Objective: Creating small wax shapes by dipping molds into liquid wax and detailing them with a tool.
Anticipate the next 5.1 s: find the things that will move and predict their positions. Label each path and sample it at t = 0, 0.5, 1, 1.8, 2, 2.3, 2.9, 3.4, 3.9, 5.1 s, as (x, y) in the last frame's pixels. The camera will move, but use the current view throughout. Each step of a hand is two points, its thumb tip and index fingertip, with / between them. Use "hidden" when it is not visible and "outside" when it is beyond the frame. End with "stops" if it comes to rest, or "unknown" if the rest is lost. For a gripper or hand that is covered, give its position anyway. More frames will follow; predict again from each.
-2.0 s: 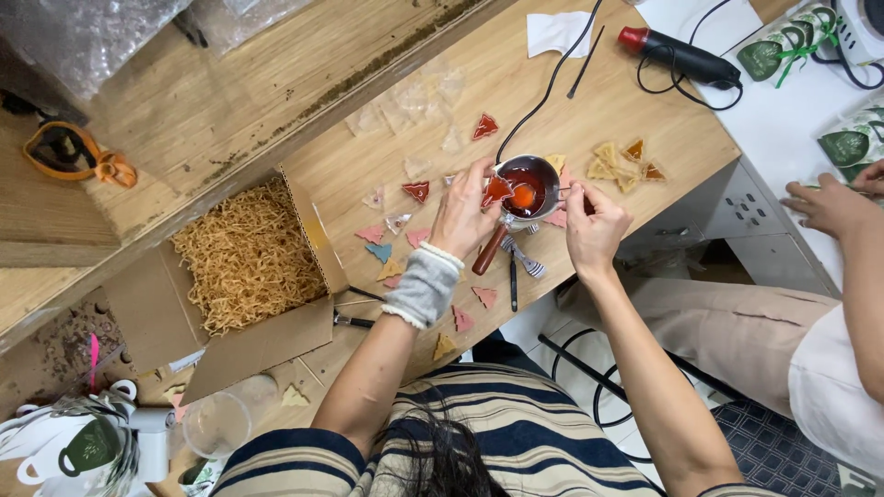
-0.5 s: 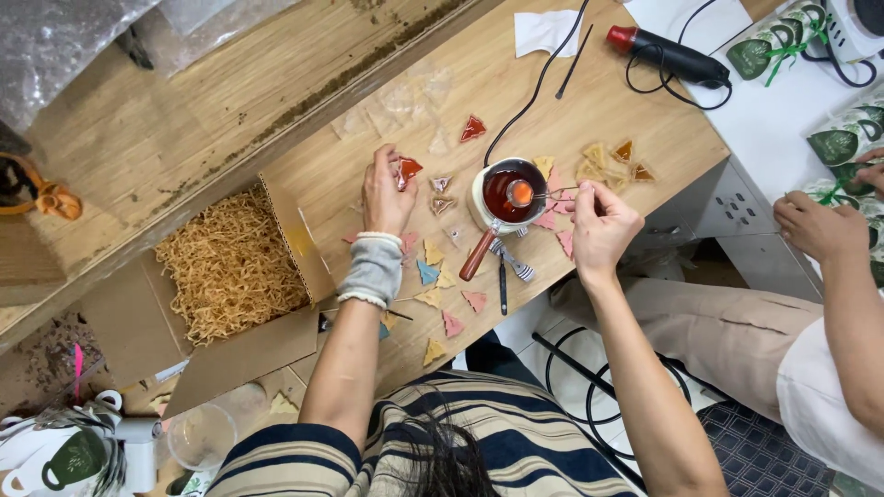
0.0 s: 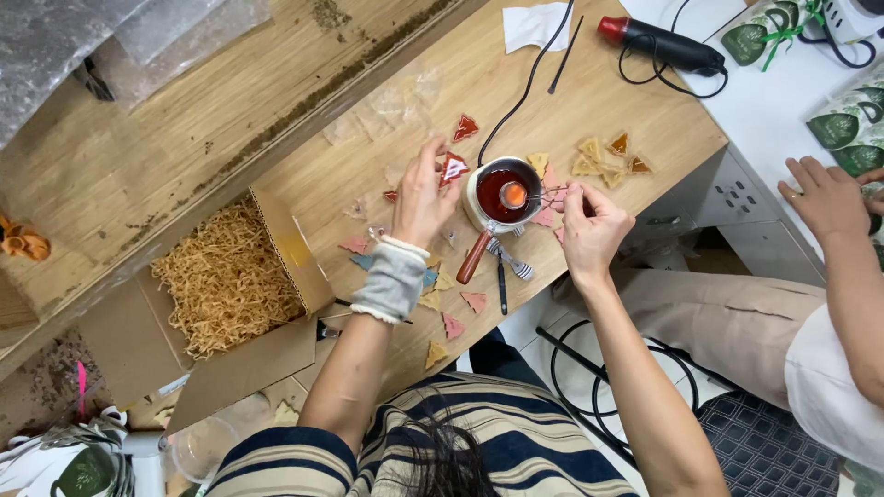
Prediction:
small metal ladle with wire handle: (515, 196) (518, 193) (511, 195) (510, 202) (510, 202) (509, 202) (508, 198) (507, 180) (517, 165) (513, 188)
clear tree-shaped mold: (453, 168) (506, 182) (455, 177) (360, 163) stops
clear tree-shaped mold: (356, 210) (356, 210) (356, 210) (358, 209) (358, 208) (359, 208) (421, 195) (488, 198) (485, 189) (476, 198)
left hand: (453, 180)/(439, 136) (494, 199)/(498, 151) (458, 188)/(441, 147) (370, 174)/(345, 148) (351, 201)/(329, 179) (364, 211)/(347, 192) (424, 203)/(402, 179) (500, 212)/(486, 160) (491, 205)/(479, 153) (482, 213)/(468, 167)
right hand: (573, 182)/(562, 183) (575, 179)/(566, 178) (566, 179)/(559, 179) (564, 185)/(556, 187) (569, 187)/(562, 187) (569, 186)/(561, 183) (567, 184)/(560, 185) (570, 172)/(568, 163) (585, 177)/(584, 164) (580, 175)/(575, 173)

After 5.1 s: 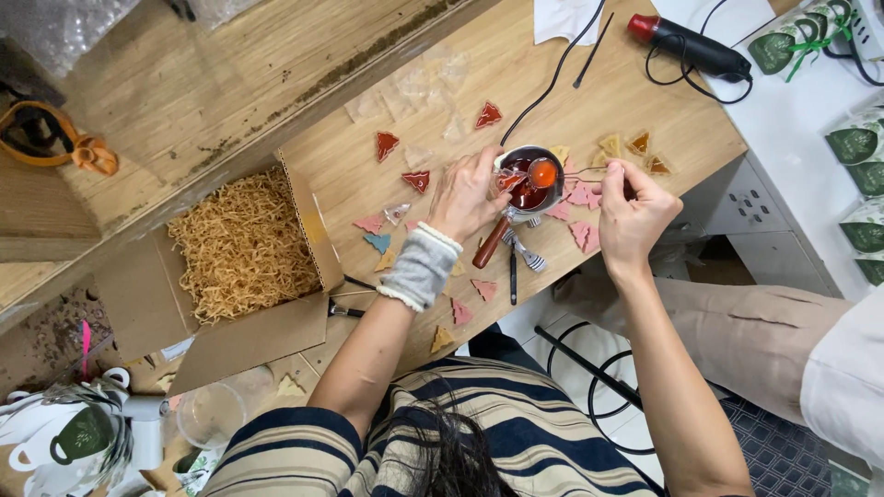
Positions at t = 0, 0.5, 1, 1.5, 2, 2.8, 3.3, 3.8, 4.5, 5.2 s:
small metal ladle with wire handle: (544, 173) (548, 154) (534, 180) (527, 191) (540, 166) (554, 169) (534, 188) (534, 187) (513, 200) (521, 192)
clear tree-shaped mold: (508, 179) (529, 172) (494, 182) (496, 183) (514, 180) (452, 167) (375, 178) (372, 181) (359, 190) (359, 190)
clear tree-shaped mold: (396, 213) (396, 213) (396, 213) (396, 213) (396, 213) (396, 213) (396, 213) (396, 213) (384, 219) (460, 199)
left hand: (508, 198)/(498, 150) (531, 193)/(522, 143) (497, 195)/(480, 150) (498, 197)/(481, 150) (523, 194)/(510, 146) (460, 180)/(434, 143) (387, 190)/(357, 172) (387, 188)/(354, 170) (388, 231)/(377, 206) (465, 206)/(456, 178)
right hand: (614, 161)/(607, 160) (583, 185)/(588, 170) (583, 174)/(583, 165) (579, 179)/(573, 178) (612, 156)/(607, 150) (636, 160)/(625, 156) (605, 178)/(595, 175) (601, 179)/(593, 175) (555, 195)/(554, 188) (581, 172)/(572, 173)

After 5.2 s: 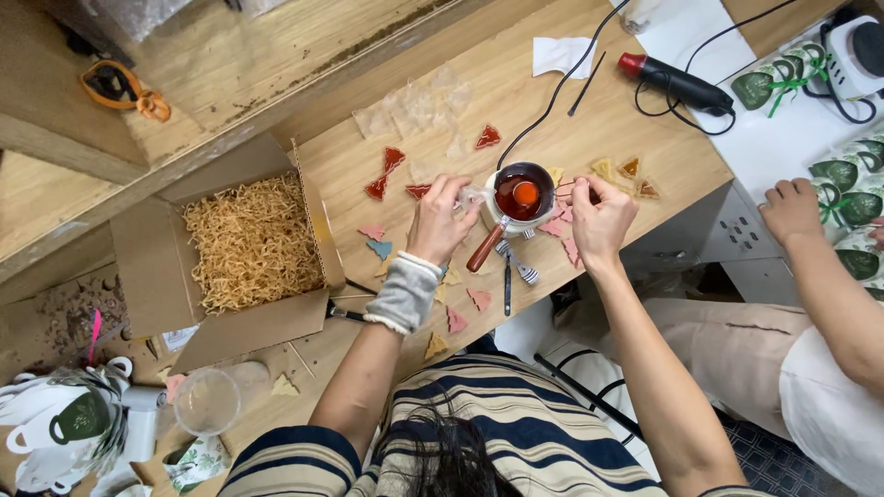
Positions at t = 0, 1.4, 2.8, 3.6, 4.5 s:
small metal ladle with wire handle: (526, 195) (519, 200) (552, 165) (545, 193) (521, 201)
clear tree-shaped mold: (470, 197) (476, 195) (505, 184) (409, 217) (409, 212)
left hand: (474, 206)/(466, 180) (480, 210)/(464, 174) (508, 201)/(487, 162) (417, 228)/(396, 208) (421, 265)/(409, 248)
right hand: (582, 176)/(574, 178) (557, 185)/(556, 179) (632, 162)/(620, 159) (614, 187)/(606, 182) (557, 185)/(555, 178)

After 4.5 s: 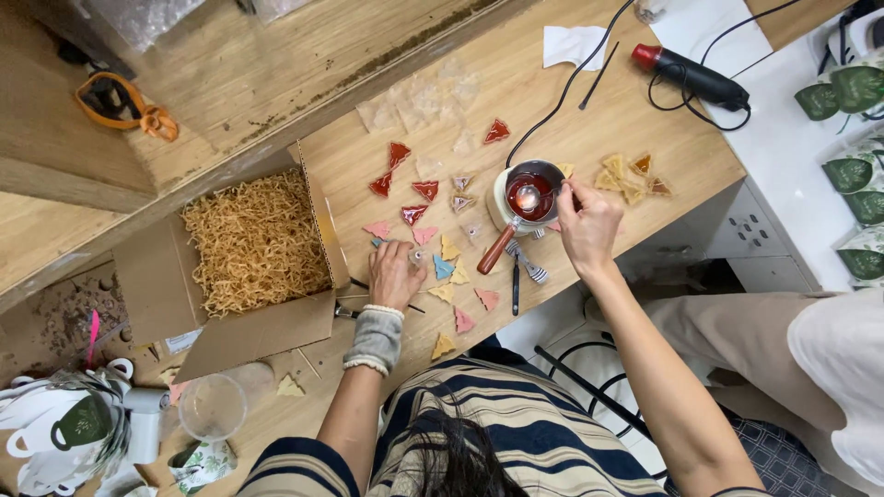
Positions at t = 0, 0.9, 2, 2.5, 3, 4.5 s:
small metal ladle with wire handle: (529, 200) (554, 166) (529, 187) (549, 176) (555, 152) (544, 162)
clear tree-shaped mold: (416, 255) (526, 183) (494, 189) (509, 185) (531, 175) (521, 178)
left hand: (424, 263)/(412, 246) (525, 199)/(522, 145) (493, 206)/(485, 153) (502, 202)/(497, 149) (531, 195)/(526, 139) (521, 199)/(512, 145)
right hand: (566, 185)/(564, 177) (618, 155)/(613, 150) (567, 176)/(565, 170) (618, 163)/(609, 161) (601, 174)/(600, 161) (598, 165)/(597, 157)

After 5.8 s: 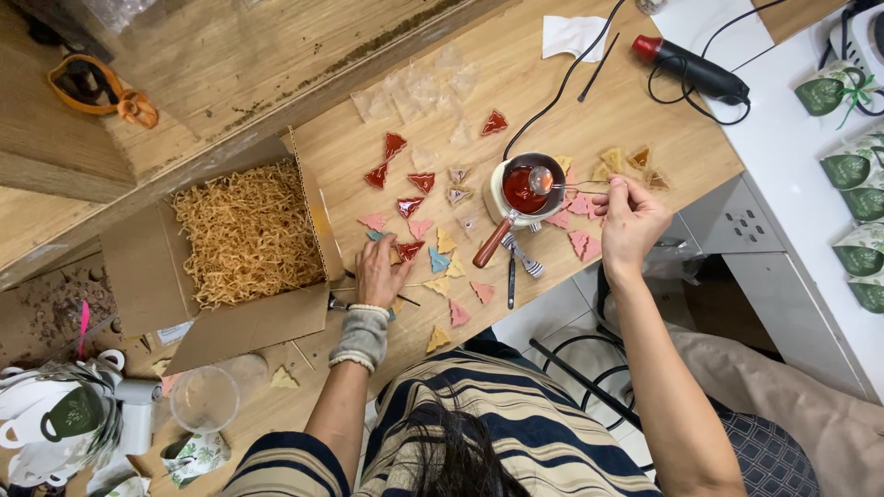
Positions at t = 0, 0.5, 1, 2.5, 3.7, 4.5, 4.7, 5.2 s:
small metal ladle with wire handle: (541, 181) (539, 181) (521, 187) (549, 157) (530, 182) (544, 155) (546, 149) (554, 167)
clear tree-shaped mold: (466, 222) (466, 222) (469, 222) (531, 175) (502, 177) (527, 175) (529, 173) (520, 172)
left hand: (412, 264)/(394, 235) (430, 255)/(412, 222) (473, 238)/(465, 213) (533, 197)/(537, 140) (502, 201)/(493, 145) (533, 194)/(528, 134) (533, 193)/(529, 135) (522, 196)/(517, 135)
right hand: (618, 179)/(607, 175) (613, 179)/(605, 173) (566, 172)/(561, 170) (610, 155)/(608, 148) (586, 170)/(578, 168) (599, 165)/(600, 154) (589, 173)/(590, 159) (614, 168)/(612, 161)

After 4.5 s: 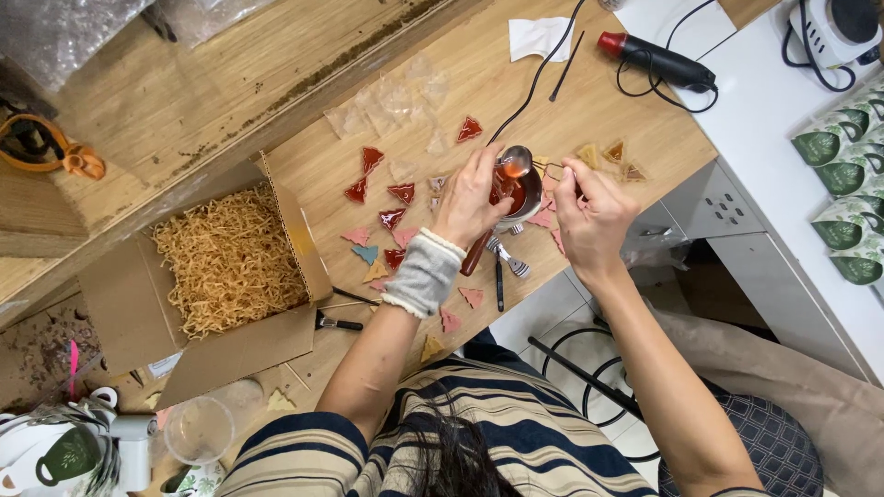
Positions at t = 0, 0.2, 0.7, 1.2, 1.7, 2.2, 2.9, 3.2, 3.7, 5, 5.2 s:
small metal ladle with wire handle: (517, 162) (518, 156) (529, 171) (516, 178) (503, 185) (491, 191) stops
clear tree-shaped mold: (501, 182) (503, 181) (493, 180) (491, 183) (493, 186) (460, 194) (278, 332) (236, 422) (214, 468) (444, 222) (441, 216)
left hand: (508, 201)/(498, 142) (508, 200)/(499, 143) (498, 204)/(487, 144) (497, 207)/(484, 147) (502, 209)/(484, 148) (471, 219)/(444, 157) (314, 333)/(237, 307) (273, 419)/(201, 417) (256, 459)/(175, 461) (457, 245)/(429, 190) (453, 239)/(426, 183)
right hand: (568, 170)/(567, 159) (559, 179)/(558, 166) (585, 170)/(584, 163) (543, 174)/(557, 162) (513, 193)/(517, 189) (496, 191)/(500, 183) (134, 322)/(128, 314) (134, 419)/(133, 414) (125, 432)/(121, 428) (557, 169)/(574, 186) (540, 176)/(576, 165)

